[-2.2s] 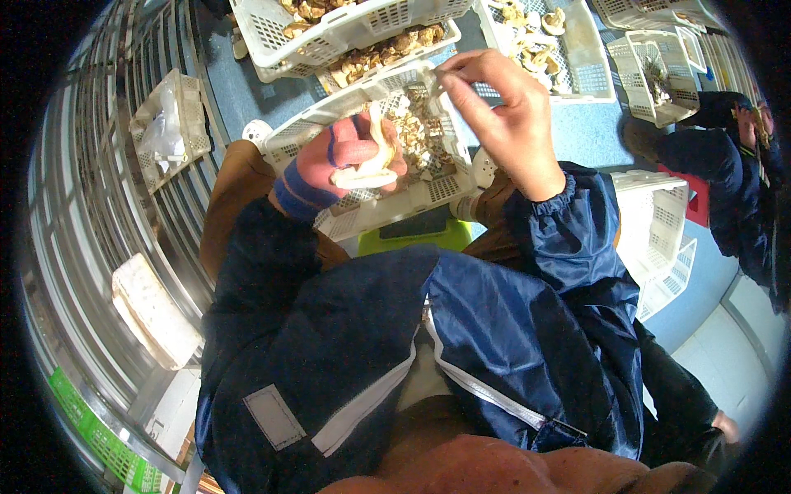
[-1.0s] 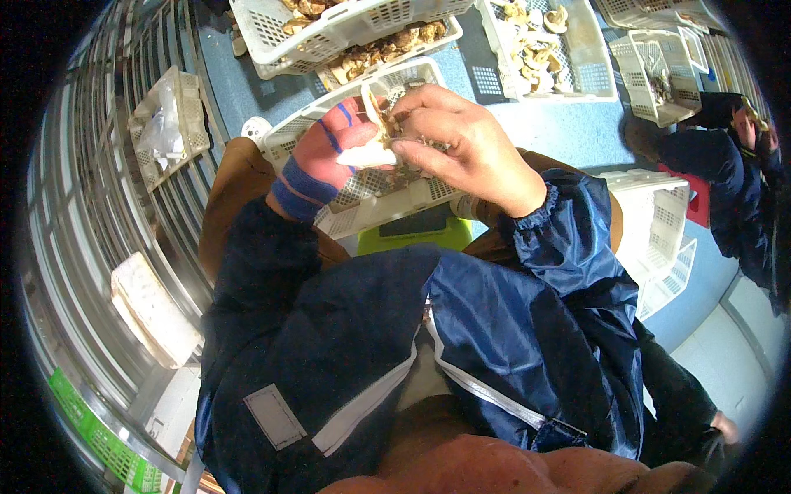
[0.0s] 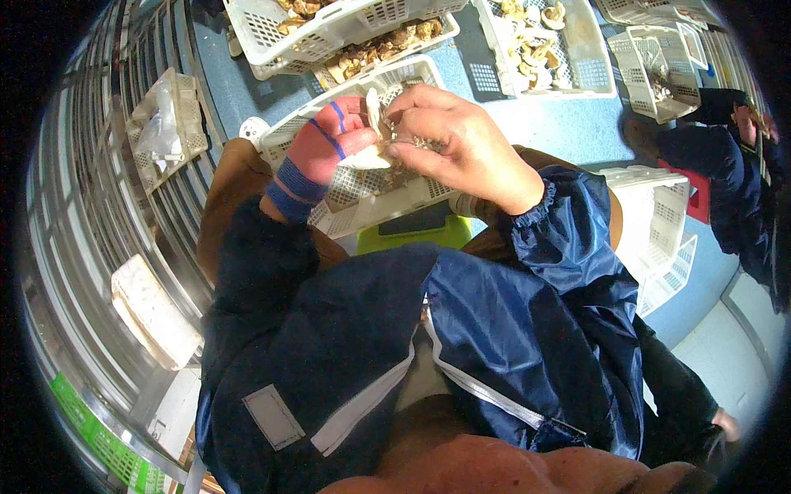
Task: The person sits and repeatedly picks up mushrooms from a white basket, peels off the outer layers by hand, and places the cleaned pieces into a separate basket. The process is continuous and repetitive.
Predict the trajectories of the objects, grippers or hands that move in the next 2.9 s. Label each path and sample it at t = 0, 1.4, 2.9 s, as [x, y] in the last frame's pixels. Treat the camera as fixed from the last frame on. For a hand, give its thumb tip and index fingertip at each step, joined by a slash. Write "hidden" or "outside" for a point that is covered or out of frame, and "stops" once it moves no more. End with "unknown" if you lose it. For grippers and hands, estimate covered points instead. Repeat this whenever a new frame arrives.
pale wide-capped mushroom: [372, 136] [366, 134] [493, 76]
left hand: [372, 137]/[384, 115] [354, 123]/[370, 93] [490, 45]/[502, 54]
right hand: [399, 148]/[409, 139] [392, 159]/[396, 148] [389, 184]/[389, 183]

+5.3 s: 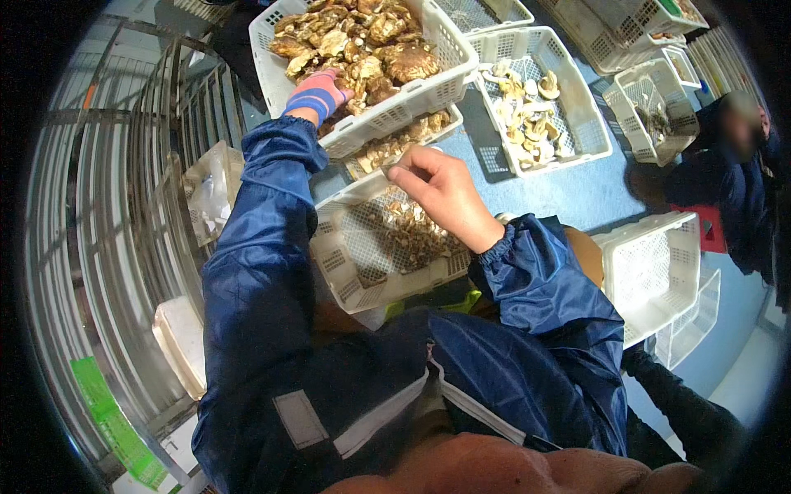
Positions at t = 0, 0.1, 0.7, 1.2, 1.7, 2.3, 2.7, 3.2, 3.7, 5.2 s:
brown thick-stemmed mushroom: hidden hidden [289, 128] [313, 194] [332, 212] [332, 203] [331, 202] [345, 208] [347, 205] [335, 187]
small metal peeling blade: [388, 165] [391, 166] [380, 169] [358, 187] [355, 198] [370, 196] [379, 195] [371, 205] [380, 193] [367, 202]
left hand: [351, 92]/[334, 70] [354, 90]/[336, 73] [276, 133]/[303, 110] [313, 199]/[322, 161] [356, 223]/[338, 175] [331, 203]/[338, 176] [319, 200]/[339, 173] [371, 218]/[352, 189] [363, 217]/[356, 189] [310, 193]/[336, 166]
right hand: [393, 174]/[404, 179] [398, 173]/[409, 179] [388, 176]/[394, 178] [365, 193]/[376, 194] [362, 204]/[372, 204] [373, 202]/[379, 206] [384, 201]/[398, 201] [378, 213]/[385, 206] [384, 197]/[396, 200] [374, 211]/[387, 207]

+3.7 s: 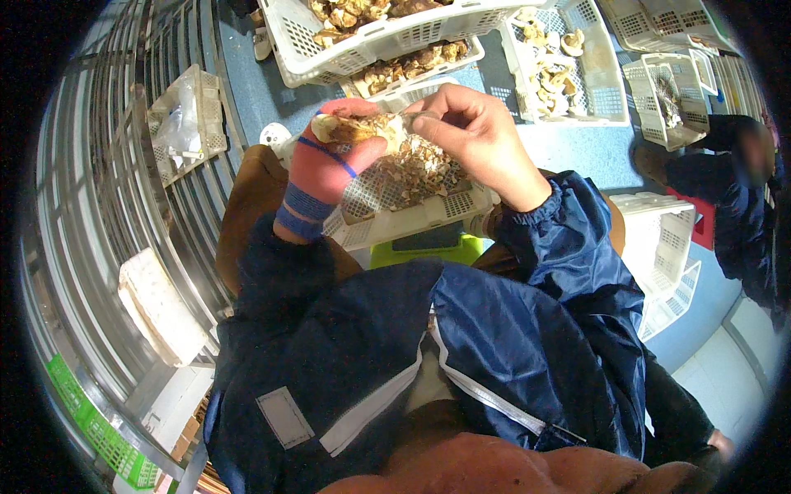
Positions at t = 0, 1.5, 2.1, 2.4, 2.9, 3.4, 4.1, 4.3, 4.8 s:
brown thick-stemmed mushroom: [358, 130] [346, 105] [366, 96] [382, 105] [381, 111] [378, 118] [374, 124] stops
small metal peeling blade: [409, 117] [394, 127] [415, 104] [431, 93] [426, 98] [428, 111] [418, 126] [421, 123] [430, 124]
left hand: [379, 146]/[373, 110] [315, 110]/[346, 80] [334, 115]/[360, 75] [358, 128]/[373, 83] [399, 134]/[375, 79] [374, 137]/[380, 94] [375, 145]/[373, 99] [377, 145]/[371, 96] [373, 152]/[379, 101]
right hand: [415, 123]/[429, 129] [404, 139]/[419, 135] [425, 114]/[435, 116] [435, 106]/[447, 109] [434, 110]/[441, 106] [438, 112]/[446, 120] [437, 134]/[453, 135] stops

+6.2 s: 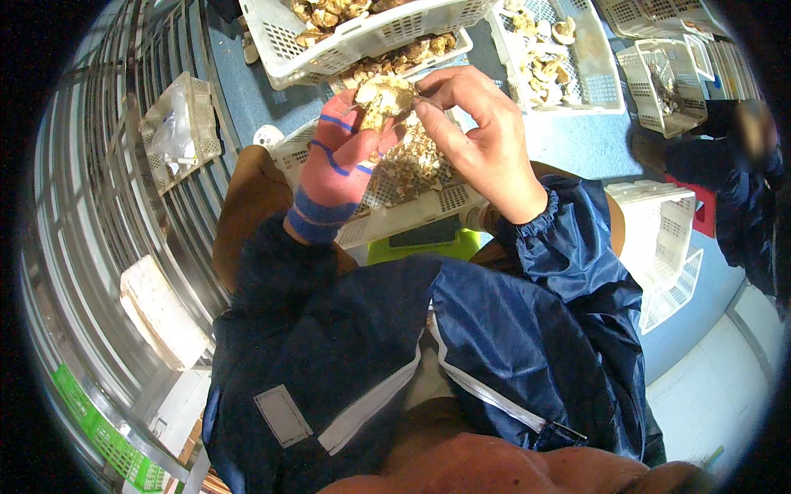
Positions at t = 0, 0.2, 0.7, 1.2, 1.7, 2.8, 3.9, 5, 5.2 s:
brown thick-stemmed mushroom: [381, 105] [387, 123] [374, 139] [375, 124] [378, 130] [391, 136] [376, 137] [393, 145] [392, 152]
small metal peeling blade: [418, 99] [419, 103] [441, 99] [411, 129] [410, 134] [409, 118] [428, 110] [420, 115] [443, 94]
left hand: [368, 132]/[373, 86] [387, 137]/[381, 98] [359, 143]/[384, 108] [376, 140]/[376, 98] [378, 150]/[384, 108] [389, 131]/[402, 107] [368, 133]/[395, 103] [387, 145]/[408, 135] [389, 150]/[409, 124]
right hand: [424, 110]/[436, 107] [430, 112]/[438, 112] [442, 111]/[454, 112] [424, 140]/[438, 136] [426, 139]/[431, 135] [416, 129]/[428, 126] [441, 118]/[456, 119] [429, 120]/[439, 124] [447, 106]/[457, 109]

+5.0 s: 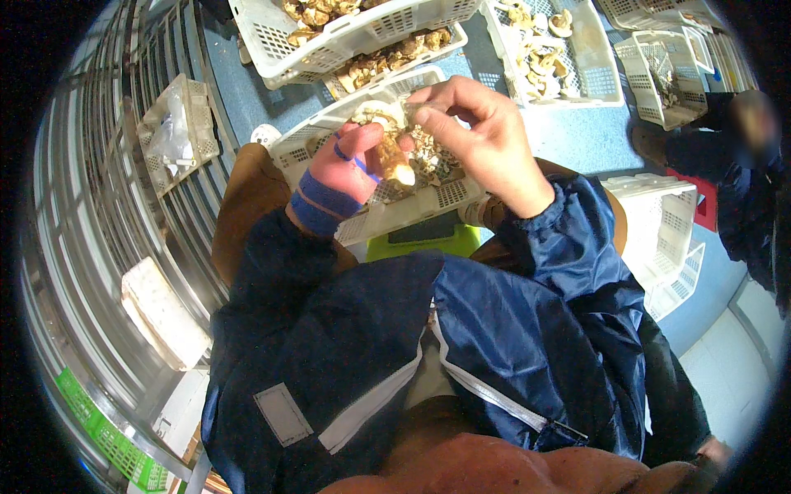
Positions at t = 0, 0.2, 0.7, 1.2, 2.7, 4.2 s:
brown thick-stemmed mushroom: [387, 141] [386, 148] [378, 131] [388, 132] [369, 152] [377, 138]
small metal peeling blade: [413, 110] [436, 89] [402, 125] [404, 120] [437, 96] [407, 132]
left hand: [381, 141]/[402, 131] [383, 147]/[403, 120] [376, 144]/[381, 109] [399, 161]/[384, 119] [357, 131]/[396, 111] [380, 146]/[385, 99]
right hand: [422, 115]/[432, 119] [440, 100]/[451, 103] [414, 135]/[429, 126] [417, 131]/[431, 129] [444, 106]/[458, 104] [419, 142]/[436, 138]

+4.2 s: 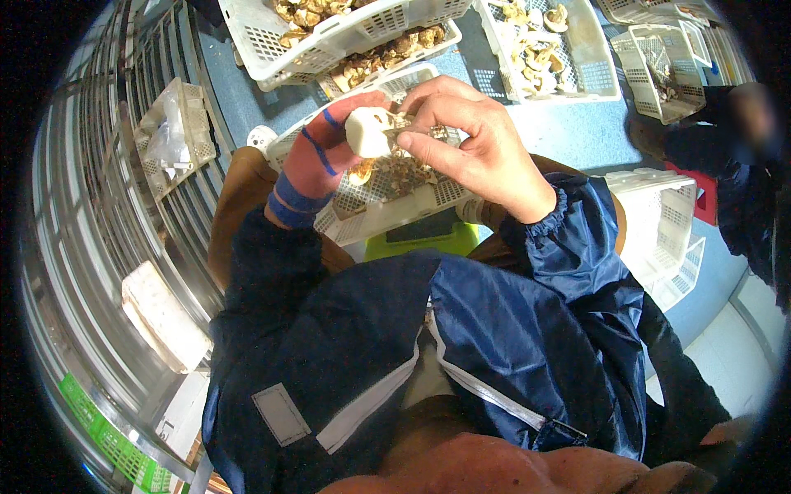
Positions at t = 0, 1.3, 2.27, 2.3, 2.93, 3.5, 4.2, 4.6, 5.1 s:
brown thick-stemmed mushroom: [368, 138] [368, 142] [370, 114] [371, 115] [374, 119] [365, 123] [371, 127] stops
small metal peeling blade: [395, 132] [395, 138] [394, 114] [396, 112] [376, 138] [444, 66] [380, 140] [447, 71] [383, 148]
left hand: [371, 146]/[376, 99] [373, 149]/[373, 95] [326, 112]/[356, 93] [328, 114]/[359, 96] [351, 114]/[381, 97] [339, 109]/[378, 103] [369, 138]/[370, 99] [342, 119]/[386, 97] [365, 138]/[378, 107]
right hand: [408, 142]/[426, 137] [407, 144]/[422, 143] [403, 122]/[417, 120] [404, 121]/[418, 119] [388, 144]/[398, 134] [447, 80]/[453, 76] [391, 147]/[400, 142] [444, 90]/[449, 82] [395, 155]/[409, 151]

